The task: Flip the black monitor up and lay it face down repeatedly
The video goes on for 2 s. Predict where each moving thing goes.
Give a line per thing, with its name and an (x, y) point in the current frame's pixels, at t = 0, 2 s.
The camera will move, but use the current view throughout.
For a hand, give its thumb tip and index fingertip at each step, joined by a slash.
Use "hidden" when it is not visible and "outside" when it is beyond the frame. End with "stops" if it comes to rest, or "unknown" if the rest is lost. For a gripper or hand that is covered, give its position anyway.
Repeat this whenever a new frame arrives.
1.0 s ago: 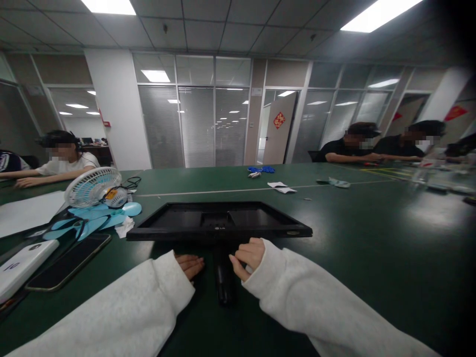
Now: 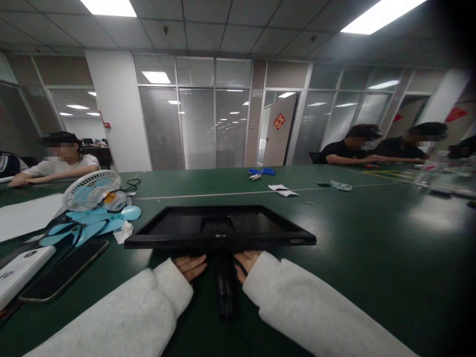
right hand: (238, 266)/(234, 257) (237, 280)/(234, 273)

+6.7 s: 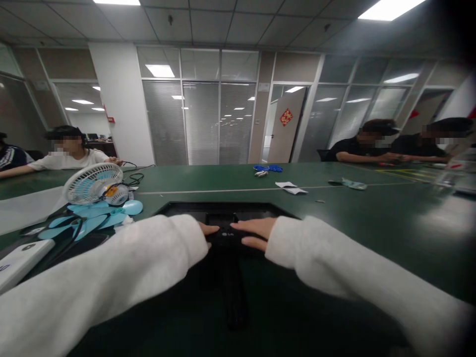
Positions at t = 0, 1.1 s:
left hand: (206, 248)/(217, 227) (201, 307)/(215, 288)
right hand: (241, 237)/(231, 220) (253, 243)/(243, 231)

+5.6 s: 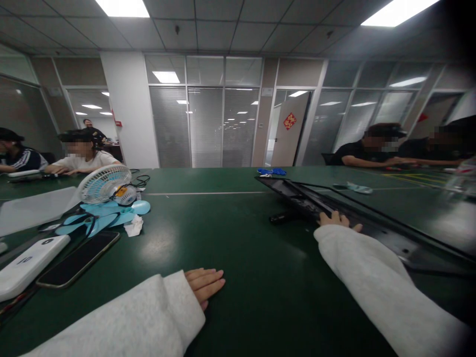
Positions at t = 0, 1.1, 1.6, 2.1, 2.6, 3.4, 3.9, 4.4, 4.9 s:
left hand: (209, 300)/(223, 281) (207, 295)/(227, 268) (205, 291)/(229, 273) (199, 295)/(228, 272) (207, 287)/(229, 273) (200, 266)/(219, 248) (201, 265)/(206, 238) stops

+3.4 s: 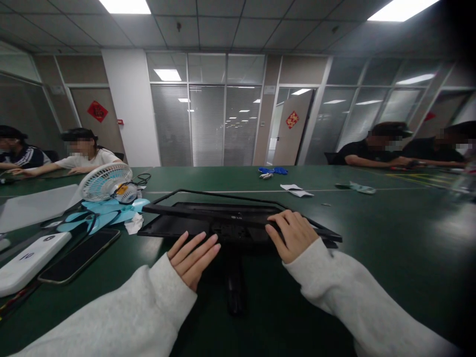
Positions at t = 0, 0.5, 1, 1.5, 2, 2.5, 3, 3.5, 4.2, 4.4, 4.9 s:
left hand: (199, 265)/(218, 247) (200, 264)/(205, 237) (201, 265)/(205, 238) (202, 266)/(205, 238) (199, 263)/(206, 238) (199, 264)/(206, 238) (198, 263)/(206, 239) (197, 262)/(206, 238) (197, 263)/(207, 239) stops
right hand: (268, 227)/(270, 222) (266, 230)/(269, 225) (267, 229)/(270, 224) (267, 228)/(267, 222) (265, 229)/(263, 221) (264, 229)/(263, 223) (264, 232)/(263, 226) (264, 234)/(262, 228) (262, 236)/(262, 229) (261, 241)/(255, 225) (247, 265)/(232, 238)

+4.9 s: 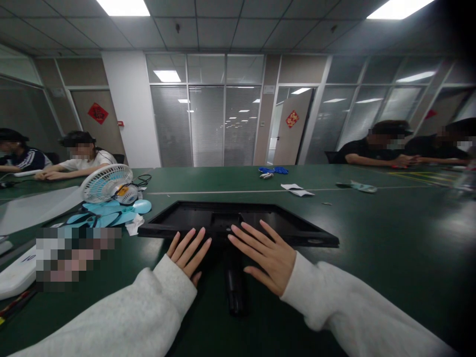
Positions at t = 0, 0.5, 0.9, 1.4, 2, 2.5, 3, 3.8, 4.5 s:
left hand: (205, 268)/(210, 241) (204, 267)/(214, 246) stops
right hand: (247, 265)/(232, 238) (243, 284)/(230, 243) (243, 287)/(229, 245) (243, 287)/(229, 248) (244, 284)/(229, 248) (243, 283)/(229, 250) (243, 280)/(229, 250) stops

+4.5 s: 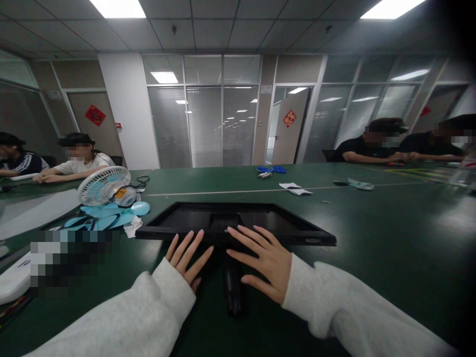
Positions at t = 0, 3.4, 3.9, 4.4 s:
right hand: (242, 279)/(229, 252) (218, 203)/(221, 199) (241, 252)/(227, 223) (252, 245)/(239, 227)

